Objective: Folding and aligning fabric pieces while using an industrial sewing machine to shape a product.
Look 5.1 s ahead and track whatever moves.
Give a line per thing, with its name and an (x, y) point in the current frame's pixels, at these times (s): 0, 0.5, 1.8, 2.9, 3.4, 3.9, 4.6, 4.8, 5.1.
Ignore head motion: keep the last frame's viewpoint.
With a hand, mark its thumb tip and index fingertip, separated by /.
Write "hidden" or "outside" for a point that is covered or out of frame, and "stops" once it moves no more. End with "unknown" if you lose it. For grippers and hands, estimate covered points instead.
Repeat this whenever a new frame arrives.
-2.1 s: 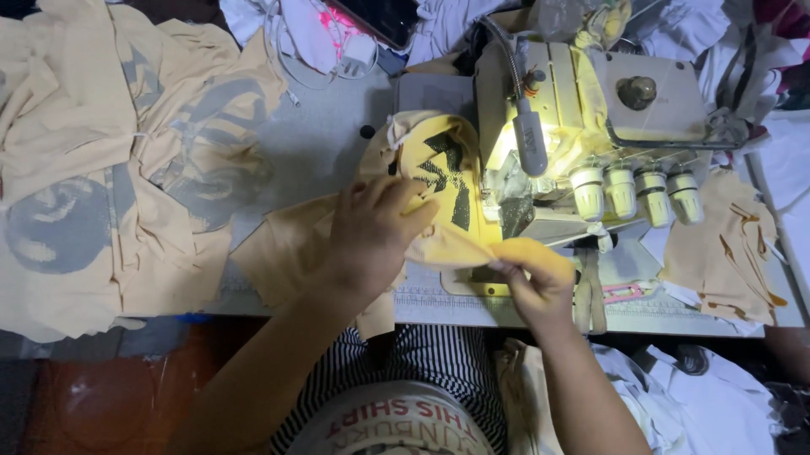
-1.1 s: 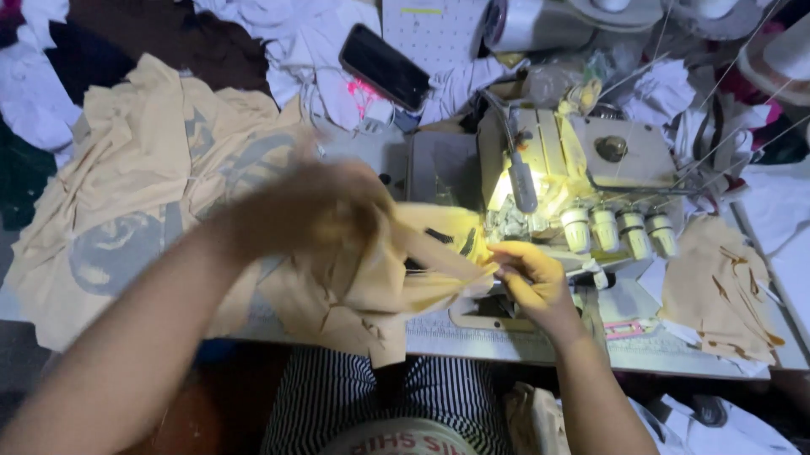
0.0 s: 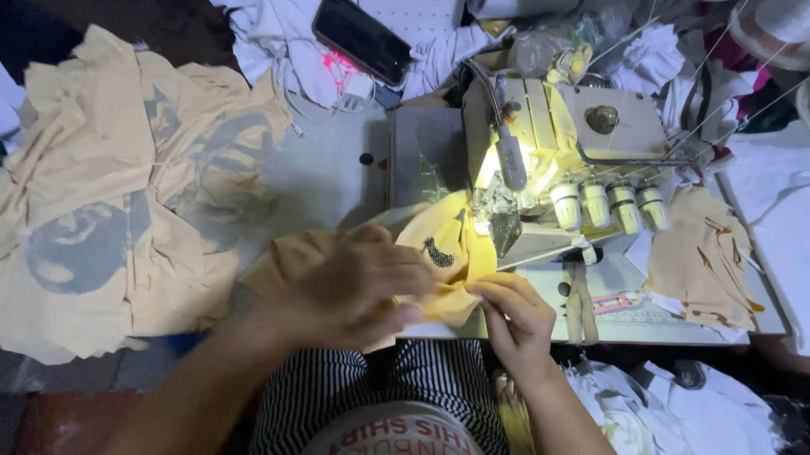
beige T-shirt with black print and collar: (399, 259) (398, 263) (393, 252) (406, 247) (406, 249) (403, 259) (415, 242) (413, 241) (409, 234)
left hand: (422, 319)/(427, 300) (452, 297)/(450, 243) (363, 238)/(353, 236) (395, 296)/(382, 309) (388, 295)/(373, 304) (451, 309)/(456, 273) (445, 225)/(448, 201) (443, 204)/(443, 184) (419, 274)/(419, 261)
right hand: (483, 294)/(473, 285) (497, 328)/(481, 326) (488, 247)/(485, 251) (471, 259)/(463, 261) (474, 268)/(463, 262) (497, 305)/(479, 301) (490, 288)/(480, 290) (489, 271)/(481, 274) (487, 250)/(480, 258)

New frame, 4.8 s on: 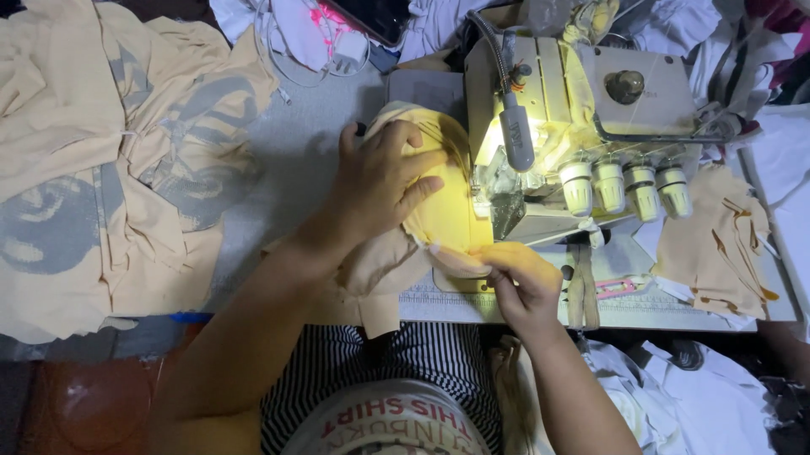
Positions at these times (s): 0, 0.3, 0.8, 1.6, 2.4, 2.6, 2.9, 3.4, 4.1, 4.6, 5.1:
beige T-shirt with black print and collar: (405, 221) (399, 215) (389, 230) (405, 213) (410, 208) (405, 206) (409, 221) (417, 214) (398, 203) (456, 347) (564, 370)
left hand: (438, 182)/(439, 159) (410, 257)/(411, 244) (454, 326)/(443, 324) (450, 230)/(449, 189) (421, 262)/(413, 257) (426, 273)/(416, 268) (473, 303)/(455, 290) (446, 276)/(460, 258) (429, 176)/(436, 177) (431, 333)/(431, 309) (328, 240)/(331, 231)
right hand: (486, 257)/(477, 259) (485, 234)/(477, 243) (479, 278)/(464, 278) (489, 269)/(478, 270) (482, 246)/(481, 251) (522, 248)/(515, 248) (485, 306)/(468, 293) (493, 310)/(479, 305) (475, 254)/(480, 234) (480, 284)/(485, 272) (698, 306)/(710, 301)

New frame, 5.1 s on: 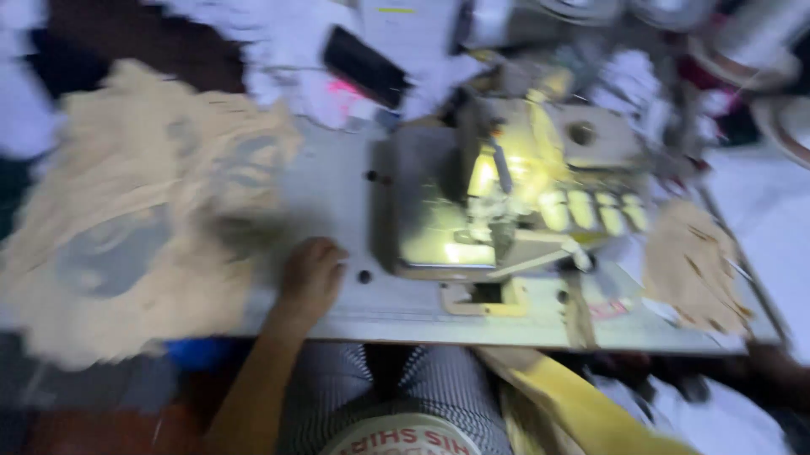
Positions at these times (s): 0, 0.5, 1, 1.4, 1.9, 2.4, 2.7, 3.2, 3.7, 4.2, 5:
beige T-shirt with black print and collar: (563, 404) hidden hidden hidden hidden (526, 449) stops
beige T-shirt with gray print: (133, 234) (133, 234) (137, 217) (188, 259) (436, 364) (454, 363) (448, 364) (439, 343) (386, 272) (412, 249) (417, 249)
left hand: (343, 268)/(346, 260) (322, 255)/(325, 243) (115, 153)/(116, 151) (294, 215)/(310, 177) (420, 317)/(421, 332) (391, 311)/(384, 320) (431, 338)/(426, 312) (392, 311)/(399, 292) (420, 205)/(436, 159) (457, 209)/(444, 205) (453, 213)/(439, 210)
right hand: (684, 338)/(695, 333) (554, 221)/(562, 209) (543, 267)/(548, 250) (461, 291)/(466, 258) (443, 356)/(444, 313) (527, 331)/(526, 347) (469, 321)/(476, 341) (443, 352)/(444, 341) (455, 322)/(448, 315) (485, 300)/(483, 299) (689, 240)/(696, 242)

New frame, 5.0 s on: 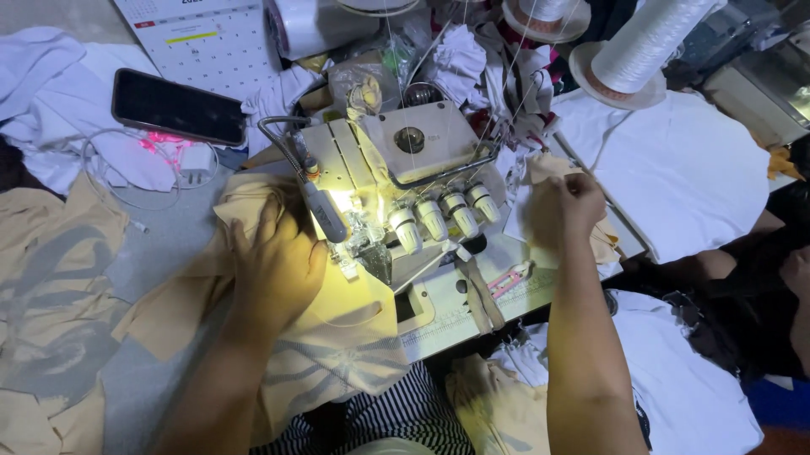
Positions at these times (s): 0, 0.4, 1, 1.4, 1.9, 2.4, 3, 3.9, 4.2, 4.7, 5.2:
beige T-shirt with gray print: (304, 297) (277, 296) stops
beige ribbed collar band: (554, 177) (560, 244) (419, 404) (403, 416) (390, 402) (391, 393) (376, 446) (358, 431) (373, 400) (348, 392) (350, 311)
left hand: (324, 247)/(311, 247) (289, 267)/(291, 252) (366, 403)/(369, 370) (357, 417)/(348, 401) (340, 427)/(350, 397) (356, 446)/(380, 433) (358, 441)/(347, 435) (268, 436)/(265, 443) (293, 428)/(283, 421) (287, 405)/(274, 410) (291, 289)/(284, 300)
right hand: (557, 180)/(563, 180) (563, 225)/(561, 220) (429, 390)/(423, 387) (419, 415)/(418, 423) (407, 409)/(401, 393) (384, 401)/(379, 388) (357, 426)/(368, 425) (401, 386)/(408, 374) (421, 378)/(415, 377) (373, 394)/(384, 391) (372, 343)/(381, 342)

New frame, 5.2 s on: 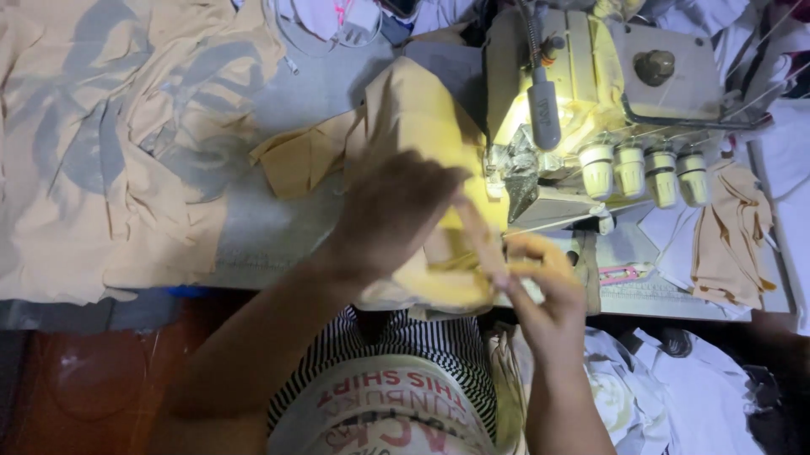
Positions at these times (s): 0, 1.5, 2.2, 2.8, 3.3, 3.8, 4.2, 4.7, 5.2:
beige T-shirt with gray print: (405, 183) (399, 201) (404, 194) (416, 192) (415, 190) (421, 197) (419, 200) stops
beige ribbed collar band: (478, 238) (475, 222) (485, 229) (489, 221) (493, 220) (492, 220) (492, 220) (472, 217) (463, 222)
left hand: (458, 189)/(450, 197) (451, 184)/(463, 187) (487, 228)/(487, 185) (498, 217)/(475, 169) (500, 211)/(477, 163) (402, 243)/(400, 232) (415, 239)/(389, 235) (397, 227)/(398, 250) (393, 228)/(409, 259)
right hand: (494, 277)/(502, 281) (470, 259)/(483, 221) (483, 263)/(495, 211) (489, 246)/(496, 238) (494, 239)/(502, 233) (521, 269)/(528, 262) (511, 272)/(517, 268) (501, 233)/(516, 213) (491, 221)/(485, 215)

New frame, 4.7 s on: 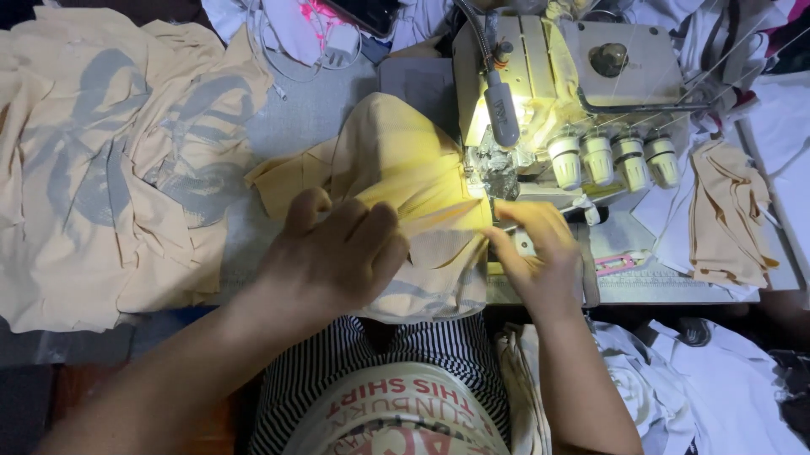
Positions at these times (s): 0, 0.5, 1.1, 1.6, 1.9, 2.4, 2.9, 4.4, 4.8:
beige T-shirt with gray print: (405, 209) (402, 208) (391, 202) (384, 216) (384, 216) (384, 216) (395, 214) (371, 266) (374, 263)
beige ribbed collar band: (453, 215) (445, 221) (430, 215) (503, 241) (498, 239) (501, 259) (527, 299) (482, 292) (482, 278)
left hand: (375, 228)/(377, 250) (371, 230)/(387, 257) (379, 257)/(389, 264) (447, 222)/(441, 220) (451, 230)/(455, 230) (472, 231)/(472, 224) (395, 295)/(396, 300) (457, 368)/(477, 337) (480, 383)/(466, 388)
right hand: (485, 229)/(496, 208) (471, 217)/(466, 213) (436, 242)/(425, 222) (543, 292)/(545, 295) (521, 286)/(524, 295) (526, 310)/(516, 297) (594, 418)/(578, 396) (485, 399)/(488, 400) (488, 400)/(481, 394)

